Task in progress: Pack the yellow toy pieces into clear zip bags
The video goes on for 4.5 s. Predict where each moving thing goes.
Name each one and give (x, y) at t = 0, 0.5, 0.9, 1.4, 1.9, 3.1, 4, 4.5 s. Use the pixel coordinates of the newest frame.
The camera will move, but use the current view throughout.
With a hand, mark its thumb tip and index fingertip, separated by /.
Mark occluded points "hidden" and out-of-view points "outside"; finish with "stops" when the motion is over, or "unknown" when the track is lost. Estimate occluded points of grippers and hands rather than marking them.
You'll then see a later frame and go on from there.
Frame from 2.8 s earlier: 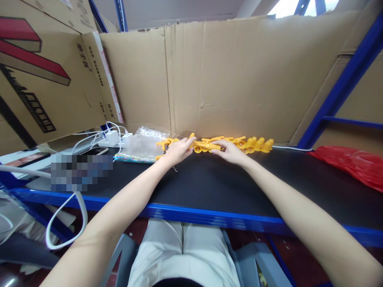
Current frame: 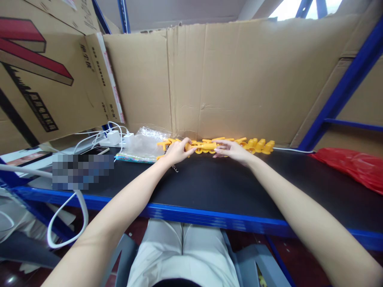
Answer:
yellow T-handle corkscrew: (192, 147) (192, 147) (192, 147) (193, 147) (210, 136) (213, 138) (209, 140) (209, 140)
yellow plastic sleeve: (209, 147) (210, 147) (210, 148) (209, 147) (226, 138) (226, 141) hidden hidden
yellow T-handle corkscrew: (168, 163) (168, 163) (168, 163) (168, 163) (168, 163) (181, 158) stops
left hand: (196, 149)/(191, 145) (197, 149)/(191, 145) (197, 149)/(190, 145) (197, 150)/(190, 145) (189, 146)/(188, 144) (184, 156)/(188, 156) (186, 158)/(191, 156) (186, 158)/(192, 157)
right hand: (215, 150)/(212, 142) (215, 150)/(212, 143) (214, 148)/(211, 146) (215, 147)/(212, 149) (225, 137)/(228, 134) (221, 150)/(219, 137) (260, 153)/(263, 147) (258, 152)/(263, 150)

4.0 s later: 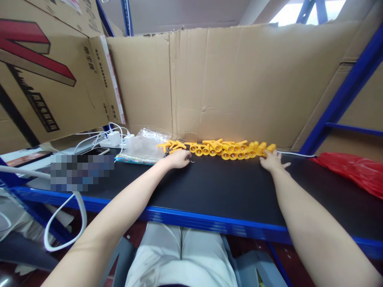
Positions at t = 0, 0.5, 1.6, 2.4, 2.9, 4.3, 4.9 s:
yellow T-handle corkscrew: (182, 159) (182, 160) (181, 160) (181, 158) (180, 156) (182, 151) (183, 151)
left hand: (186, 160)/(191, 159) (186, 160)/(192, 160) (186, 161)/(192, 160) (180, 158)/(184, 157) (176, 157)/(180, 157) (187, 154)/(189, 152) (186, 154)/(189, 152)

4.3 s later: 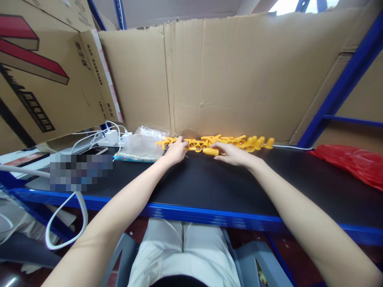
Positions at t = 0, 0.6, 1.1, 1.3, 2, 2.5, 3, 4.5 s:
yellow T-handle corkscrew: (181, 147) (181, 148) (187, 147) (189, 148) stops
left hand: (186, 150)/(188, 149) (185, 150)/(188, 149) (189, 150)/(192, 148) (191, 150)/(193, 148) (191, 150)/(192, 146) (192, 150)/(192, 144) (194, 152)/(193, 144) (195, 150)/(192, 144)
right hand: (217, 157)/(211, 150) (218, 156)/(213, 149) (216, 157)/(210, 149) (215, 157)/(209, 148) (216, 152)/(209, 144) (215, 143)/(211, 145) (215, 144)/(215, 148) (214, 147)/(213, 142)

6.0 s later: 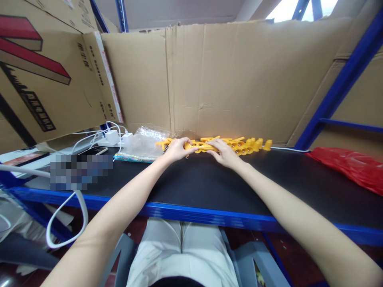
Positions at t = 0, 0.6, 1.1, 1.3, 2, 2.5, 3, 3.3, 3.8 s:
right hand: (209, 152)/(205, 145) (210, 151)/(207, 148) (211, 152)/(211, 148) (209, 152)/(212, 148) (211, 143)/(213, 148) (212, 143)/(212, 146) (212, 143)/(213, 149) (210, 144)/(212, 148) (211, 143)/(211, 145)

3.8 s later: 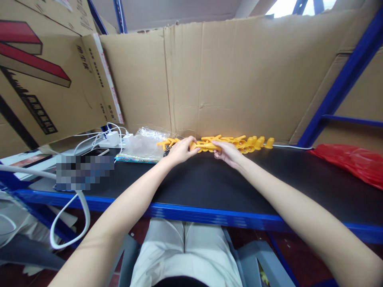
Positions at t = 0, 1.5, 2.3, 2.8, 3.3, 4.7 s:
yellow T-handle corkscrew: (196, 146) (206, 136) stops
yellow plastic sleeve: (214, 147) (219, 140) hidden hidden hidden hidden
yellow plastic sleeve: hidden hidden hidden (262, 148) hidden (217, 155)
left hand: (199, 150)/(197, 142) (193, 158)/(194, 148) (187, 157)/(192, 155) (185, 156)/(191, 155) (181, 154)/(189, 153) (175, 158)/(180, 152)
right hand: (212, 142)/(212, 144) (212, 144)/(207, 139) (255, 137)/(254, 132) (261, 146)/(263, 144) unknown

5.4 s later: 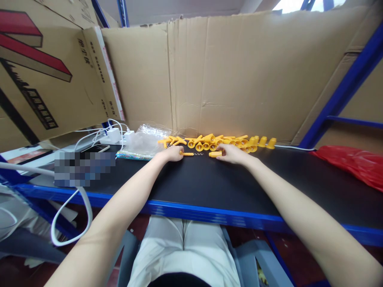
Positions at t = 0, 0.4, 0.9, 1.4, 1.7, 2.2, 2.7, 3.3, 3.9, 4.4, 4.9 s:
yellow T-handle corkscrew: (186, 154) (187, 154) (191, 153) (190, 146) stops
yellow plastic sleeve: (215, 154) (212, 154) (208, 153) (209, 145) stops
left hand: (182, 156)/(184, 155) (182, 156)/(184, 155) (186, 156)/(188, 152) (188, 150)/(189, 144) (188, 152)/(189, 146) (189, 151)/(190, 145) (189, 150)/(190, 144) (190, 149)/(191, 143) (190, 149)/(191, 143) (191, 149)/(191, 144) (194, 149)/(192, 143)
right hand: (218, 158)/(217, 152) (217, 159)/(213, 152) (213, 158)/(208, 150) (213, 149)/(210, 141) (213, 150)/(209, 141) (214, 143)/(212, 142) (214, 141)/(214, 150) (216, 138)/(215, 153) (215, 141)/(212, 145) (215, 142)/(214, 149) (215, 142)/(214, 149)

